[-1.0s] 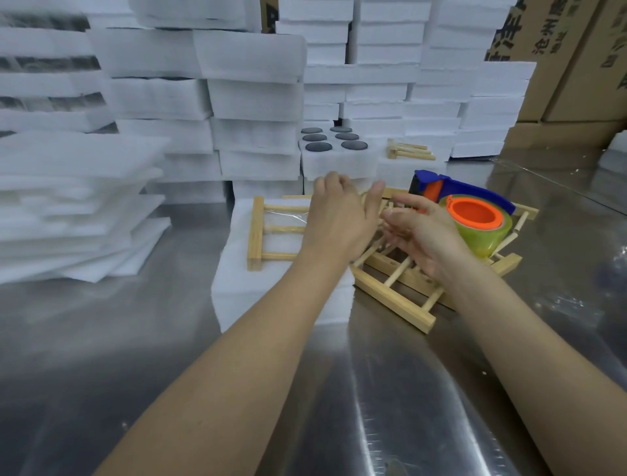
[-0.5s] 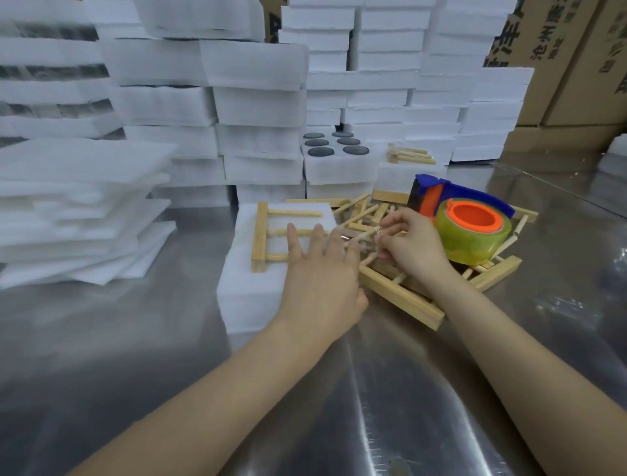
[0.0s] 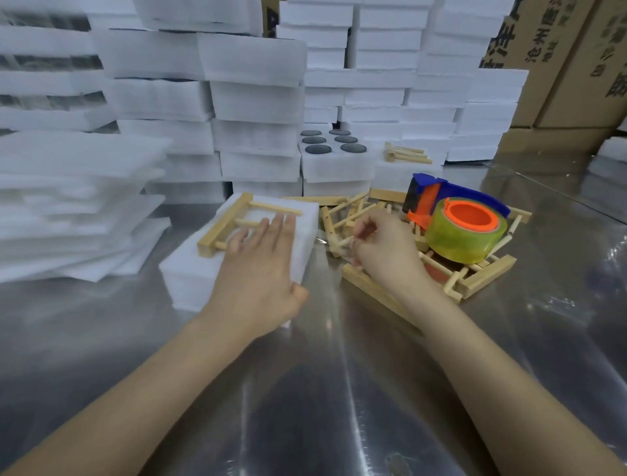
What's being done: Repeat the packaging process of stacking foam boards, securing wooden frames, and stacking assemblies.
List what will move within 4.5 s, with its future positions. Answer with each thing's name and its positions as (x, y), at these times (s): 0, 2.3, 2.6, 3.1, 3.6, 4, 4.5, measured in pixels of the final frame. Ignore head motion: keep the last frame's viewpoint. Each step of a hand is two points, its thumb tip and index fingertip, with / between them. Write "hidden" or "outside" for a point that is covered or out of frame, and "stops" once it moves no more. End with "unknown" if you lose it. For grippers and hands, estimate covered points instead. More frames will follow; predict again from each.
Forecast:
white foam package with taped wooden rack: (240, 257) (273, 240) (269, 234) (261, 225) (255, 216) (275, 216) (271, 210)
left hand: (299, 276)/(289, 206) (182, 228)/(237, 233) unknown

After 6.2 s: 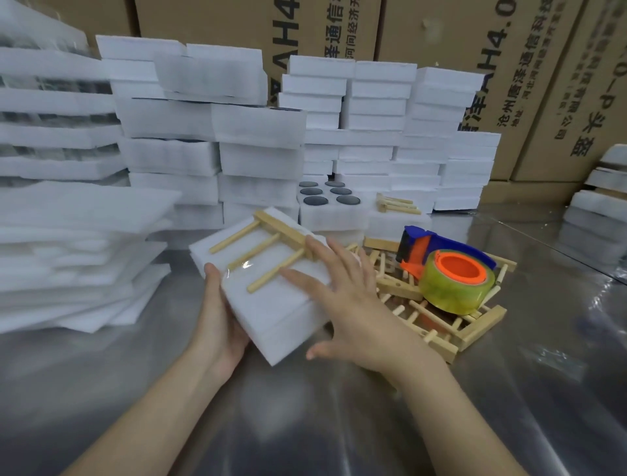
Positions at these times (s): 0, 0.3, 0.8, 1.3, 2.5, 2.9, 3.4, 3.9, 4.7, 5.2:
white foam package with taped wooden rack: (274, 280) (307, 246) (412, 178) (398, 190) (401, 196) stops
white foam block holding six dark jars: (331, 206) (331, 206) (331, 206) (331, 206) (282, 302) (250, 316) (253, 316) (267, 336) (278, 348) (279, 350)
thin white foam sheet: (80, 206) (80, 206) (80, 206) (80, 206) (80, 206) (80, 206) (57, 215) (282, 265) (271, 294) (271, 294)
left hand: (211, 257)/(260, 253) (246, 260)/(263, 257) (276, 304)/(286, 305) (276, 310)/(285, 308) (206, 262)/(226, 261) (146, 249)/(124, 207) (114, 237)/(127, 225) (213, 279)/(239, 277) (238, 286)/(247, 273) (250, 287)/(252, 274)
right hand: (304, 348)/(281, 267) (352, 290)/(348, 233) (417, 194)/(421, 161) (405, 213)/(410, 177) (311, 359)/(290, 315) (255, 371)/(241, 337) (246, 333)/(245, 328) (322, 267)/(319, 251) (307, 287)/(306, 260) (312, 289)/(298, 271)

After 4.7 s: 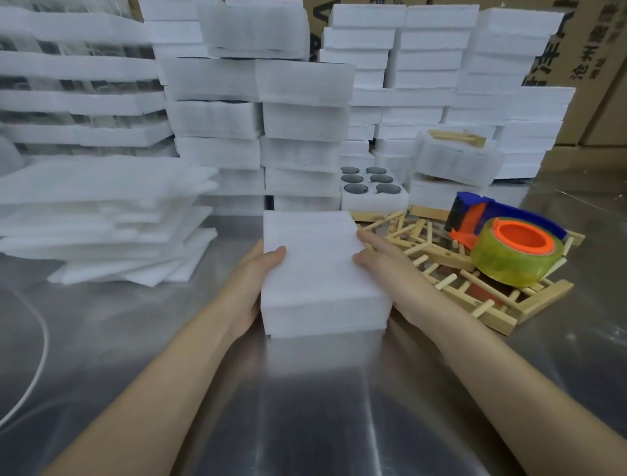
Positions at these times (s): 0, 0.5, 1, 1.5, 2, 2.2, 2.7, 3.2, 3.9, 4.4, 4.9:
wooden rack with three pegs: (433, 309) (433, 309) (433, 309) (433, 309) (433, 309) (432, 302) (441, 307) (340, 232) (319, 242) stops
left hand: (285, 248)/(293, 236) (298, 249)/(299, 237) (297, 255)/(297, 237) (308, 254)/(291, 232) (310, 256)/(291, 226) (309, 257)/(290, 226) (314, 261)/(290, 226) (315, 262)/(288, 225) (282, 243)/(259, 229) (283, 242)/(264, 229) (283, 242)/(267, 227)
right hand: (354, 251)/(352, 225) (359, 254)/(343, 236) (314, 301)/(312, 249) (324, 313)/(315, 250) (328, 280)/(315, 258) (396, 244)/(393, 257) (390, 289)/(404, 294) (356, 256)/(328, 242) (338, 264)/(308, 255) (333, 263)/(313, 254) (346, 246)/(328, 240)

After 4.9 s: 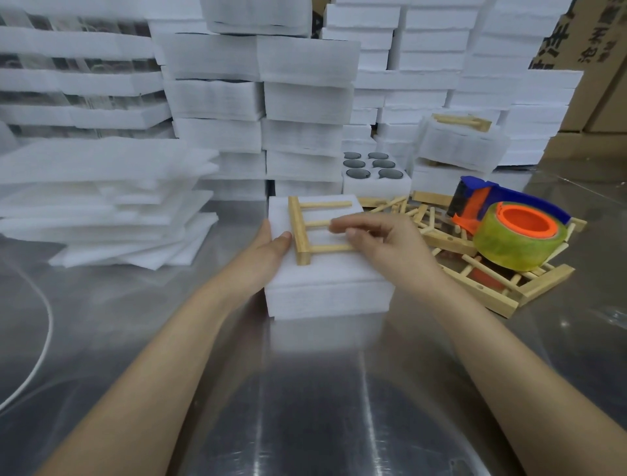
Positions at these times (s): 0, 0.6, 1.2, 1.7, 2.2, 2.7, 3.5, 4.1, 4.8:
thin white foam sheet: (324, 241) (327, 240) hidden hidden hidden (337, 243) stops
blue and orange tape dispenser: (512, 224) (512, 224) hidden hidden hidden (413, 166) (441, 172) (406, 166) (392, 174)
wooden rack with three pegs: (397, 214) (402, 224) (419, 233) stops
wooden rack with three pegs: (475, 278) (489, 284) (479, 279) stops
right hand: (350, 229)/(331, 222) (393, 241)/(384, 233) unknown

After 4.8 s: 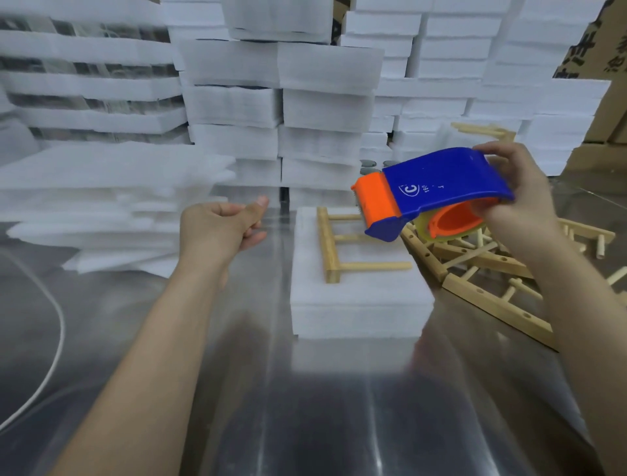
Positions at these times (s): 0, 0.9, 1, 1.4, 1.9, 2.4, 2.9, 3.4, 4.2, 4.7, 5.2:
blue and orange tape dispenser: (436, 193) (428, 222) (428, 222) (427, 224) (425, 226) (423, 230) (423, 226) (434, 225) (502, 233) (496, 237) (490, 235)
left hand: (263, 193)/(254, 215) (281, 236)/(271, 254) (285, 241)/(276, 259) (280, 244)/(280, 247) (283, 263)/(271, 240) (330, 213)/(324, 218) (329, 217)/(321, 211) (325, 219)/(323, 226) (415, 216)/(409, 218) (408, 214)/(396, 222) (410, 224)/(403, 229)
right hand: (452, 198)/(476, 148) (444, 229)/(460, 191) (446, 229)/(461, 191) (441, 227)/(458, 192) (438, 229)/(458, 195) (442, 234)/(457, 206) (443, 229)/(464, 181) (457, 238)/(468, 182) (528, 240)/(542, 191) (523, 243)/(535, 199) (524, 242)/(523, 188)

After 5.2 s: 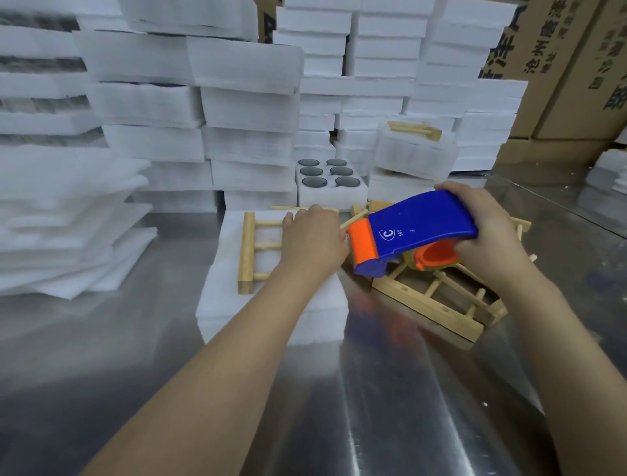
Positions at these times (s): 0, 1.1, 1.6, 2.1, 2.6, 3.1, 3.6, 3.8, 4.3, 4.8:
wooden rack with three pegs: (268, 247) (267, 247) (266, 247) (267, 246) (270, 246) (276, 247) (277, 244) (278, 243) stops
blue and orange tape dispenser: (415, 232) (408, 224) (416, 227) (451, 219) (433, 240) stops
left hand: (336, 225)/(332, 230) (331, 237)/(332, 240) (334, 234)/(337, 234) (332, 233)/(322, 225) (333, 246)/(331, 234) (292, 183)/(293, 169) (231, 235)/(250, 241) (228, 237)/(235, 236) (228, 223)/(222, 200) (233, 227)/(221, 196)
right hand: (442, 237)/(437, 186) (439, 231)/(433, 164) (438, 227)/(428, 166) (461, 219)/(465, 227) (479, 212)/(521, 189) (351, 242)/(337, 222) (306, 232)/(305, 247) (327, 231)/(311, 246) (332, 221)/(323, 220) (325, 214)/(324, 227)

